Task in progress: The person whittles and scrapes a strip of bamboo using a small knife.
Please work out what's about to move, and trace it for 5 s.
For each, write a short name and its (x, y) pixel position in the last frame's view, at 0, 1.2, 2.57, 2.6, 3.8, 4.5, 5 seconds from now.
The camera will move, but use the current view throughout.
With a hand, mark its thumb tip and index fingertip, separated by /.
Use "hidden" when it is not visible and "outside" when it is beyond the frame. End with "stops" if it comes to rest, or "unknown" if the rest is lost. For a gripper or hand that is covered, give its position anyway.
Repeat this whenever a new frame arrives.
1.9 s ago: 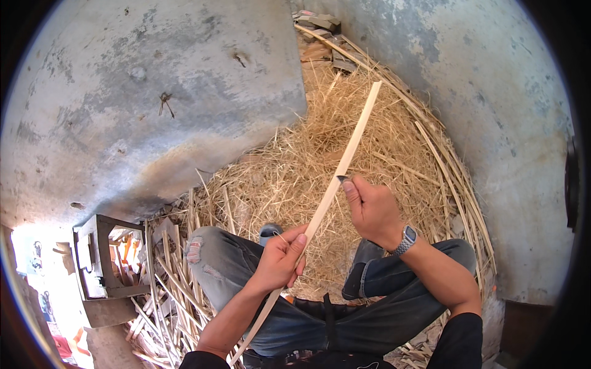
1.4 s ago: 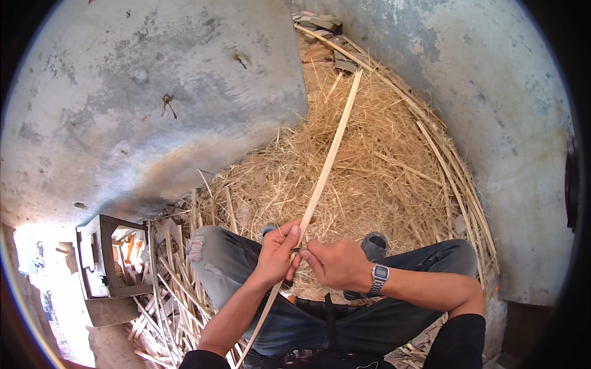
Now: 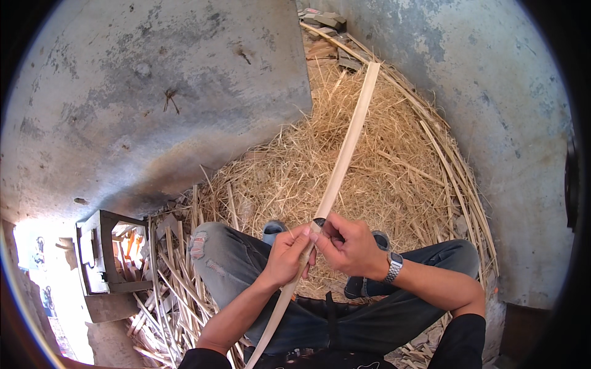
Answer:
long pale bamboo strip: (323, 210) (319, 213) (316, 213) (316, 212) (342, 188) (377, 193) (383, 205)
small knife with pink handle: (322, 224) (323, 226) (327, 224) (327, 223) (397, 155) (430, 140) (448, 148)
left hand: (307, 228)/(323, 237) (292, 223)/(320, 233) (290, 223)/(313, 217) (290, 223)/(313, 216) (314, 235)/(325, 231) (336, 261)/(343, 245) (326, 254)/(327, 253)
right hand: (314, 239)/(328, 234) (318, 238)/(332, 240) (324, 239)/(333, 235) (324, 239)/(333, 234) (375, 159)/(380, 169) (412, 128)/(416, 140) (434, 130)/(437, 143)

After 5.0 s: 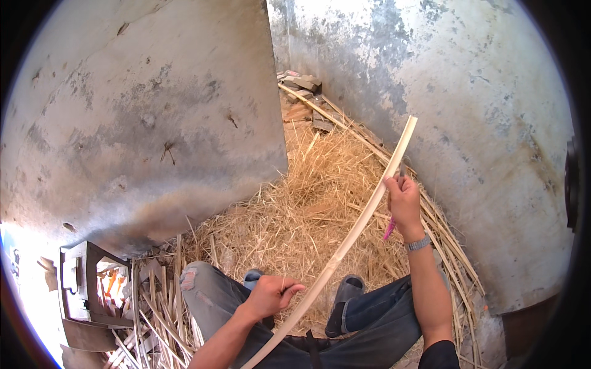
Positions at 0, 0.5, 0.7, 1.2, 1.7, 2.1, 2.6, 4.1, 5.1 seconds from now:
long pale bamboo strip: (347, 244) (351, 253) (347, 251) (345, 247) (329, 230) (327, 228) (321, 215) (313, 217) (328, 214)
small knife with pink handle: (399, 189) (403, 215) (399, 218) (399, 187) (368, 187) (345, 206) (316, 233) (308, 250) (343, 222)
left hand: (301, 287)/(302, 286) (287, 288)/(272, 288) (291, 249)/(285, 230) (331, 284)/(339, 276) (311, 264)/(317, 248) (310, 265)/(314, 248) (301, 259)/(306, 243) (303, 253)/(302, 232) (308, 260)/(311, 240)
right hand: (386, 177)/(389, 187) (405, 168)/(405, 176) (398, 169)/(400, 178) (386, 176)/(386, 185) (370, 187)/(375, 203) (349, 206)/(357, 219) (319, 234)/(329, 244) (312, 251)/(316, 252) (324, 223)/(335, 236)

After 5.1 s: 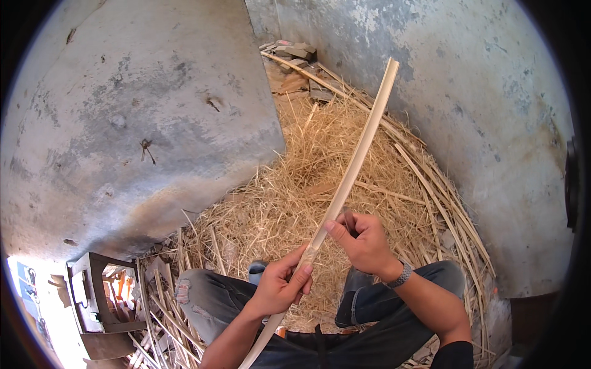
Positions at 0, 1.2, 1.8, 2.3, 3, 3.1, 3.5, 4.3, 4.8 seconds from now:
long pale bamboo strip: (332, 212) (322, 216) (325, 199) (322, 213) (345, 224) (349, 230) (304, 238) (304, 241) (311, 238)
small knife with pink handle: (350, 223) (331, 216) (327, 228) (327, 233) (397, 183) (409, 178) (379, 201) (317, 241) (354, 178)
left hand: (310, 269)/(313, 242) (303, 269)/(305, 243) (303, 262)/(307, 236) (306, 263)/(304, 239) (304, 285)/(311, 269) (305, 304)/(314, 284) (304, 258)/(309, 242) (298, 260)/(307, 261) (300, 266)/(309, 269)
right hand: (328, 225)/(342, 240) (335, 220)/(347, 227) (319, 235)/(327, 241) (315, 244)/(327, 247) (377, 173)/(376, 188) (390, 166)/(389, 180) (370, 198)/(360, 200) (314, 242)/(335, 245) (346, 188)/(362, 201)

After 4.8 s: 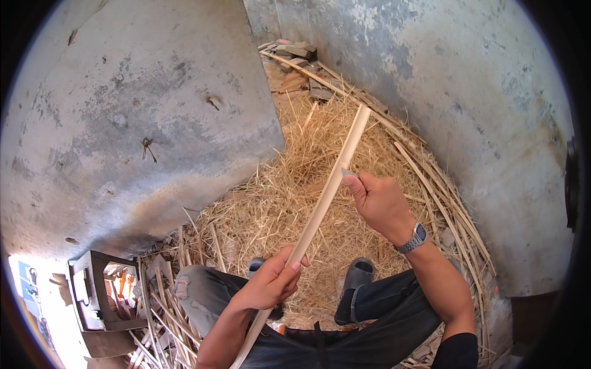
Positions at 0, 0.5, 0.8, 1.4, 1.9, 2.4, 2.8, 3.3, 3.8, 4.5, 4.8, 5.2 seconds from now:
long pale bamboo strip: (308, 234) (316, 228) (307, 230) (327, 239) (326, 250) (291, 253) (296, 256) (301, 258) (296, 255) (301, 253) (301, 251) (301, 257)
small knife with pink handle: (350, 175) (322, 204) (377, 181) (378, 180) (380, 202) (314, 248) (312, 250) (335, 220) (316, 237) (352, 200) (313, 256) (345, 184)
left hand: (297, 262)/(306, 264) (299, 269)/(310, 272) (295, 263)/(305, 262) (311, 274)/(319, 272) (316, 276)/(325, 266) (296, 257)/(302, 245) (299, 261)/(308, 253) (302, 267)/(313, 263) (300, 258)/(308, 256) (295, 263)/(304, 276) (293, 257)/(299, 274) (296, 261)/(297, 279)
right hand: (341, 185)/(358, 198) (327, 207)/(342, 218) (367, 178)/(361, 187) (367, 180)/(371, 191) (358, 194)/(358, 204) (308, 253)/(329, 253) (307, 252)/(326, 251) (334, 220)/(348, 230) (310, 243)/(330, 243) (349, 205)/(359, 220) (312, 259)/(329, 257) (348, 186)/(361, 202)

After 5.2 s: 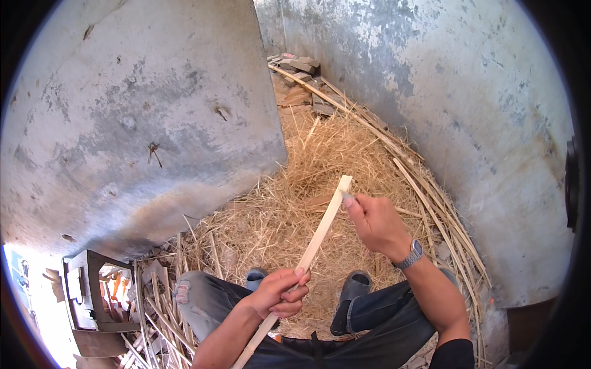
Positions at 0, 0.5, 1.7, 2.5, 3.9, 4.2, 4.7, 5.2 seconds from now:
long pale bamboo strip: (304, 265) (312, 270) (314, 274) (306, 271) (308, 271) (337, 254) (335, 246) (334, 244)
small knife with pink handle: (348, 196) (397, 201) (389, 206) (367, 199) (350, 229) (399, 189) (381, 182) (379, 180)
left hand: (299, 269)/(299, 286) (307, 277)/(311, 293) unknown
right hand: (351, 198)/(363, 214) (379, 193)/(383, 201) (368, 203)/(371, 203) (369, 205)/(371, 213) (333, 234)/(336, 234) (385, 183)/(384, 189) (383, 189)/(386, 204) (382, 183)/(383, 201)

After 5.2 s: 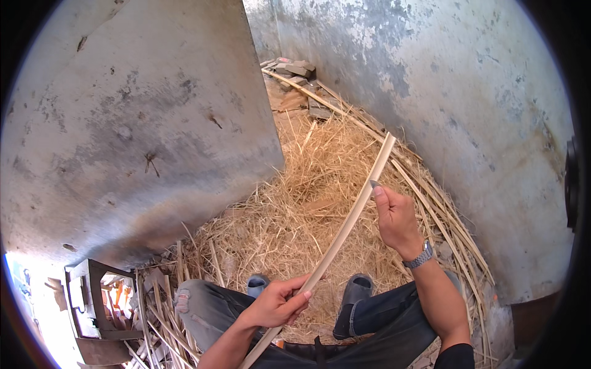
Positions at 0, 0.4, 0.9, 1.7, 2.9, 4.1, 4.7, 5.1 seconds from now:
long pale bamboo strip: (331, 251) (323, 245) (324, 246) (322, 252) (318, 240) (343, 245) (323, 237) (326, 244)
small knife with pink handle: (375, 185) (357, 205) (357, 207) (352, 203) (394, 189) (388, 185) (354, 201) (347, 216)
left hand: (309, 292)/(321, 273) (303, 292)/(315, 272) (303, 294)/(315, 275) (304, 294)/(317, 276) (299, 287)/(310, 268) (309, 297)/(321, 281) (297, 286)/(311, 273) (304, 287)/(316, 274)
right hand: (378, 188)/(380, 206) (359, 209)/(363, 224) (361, 211)/(366, 227) (357, 205)/(360, 223) (383, 195)/(380, 200) (392, 186)/(394, 203) (358, 203)/(363, 216) (352, 216)/(362, 229)

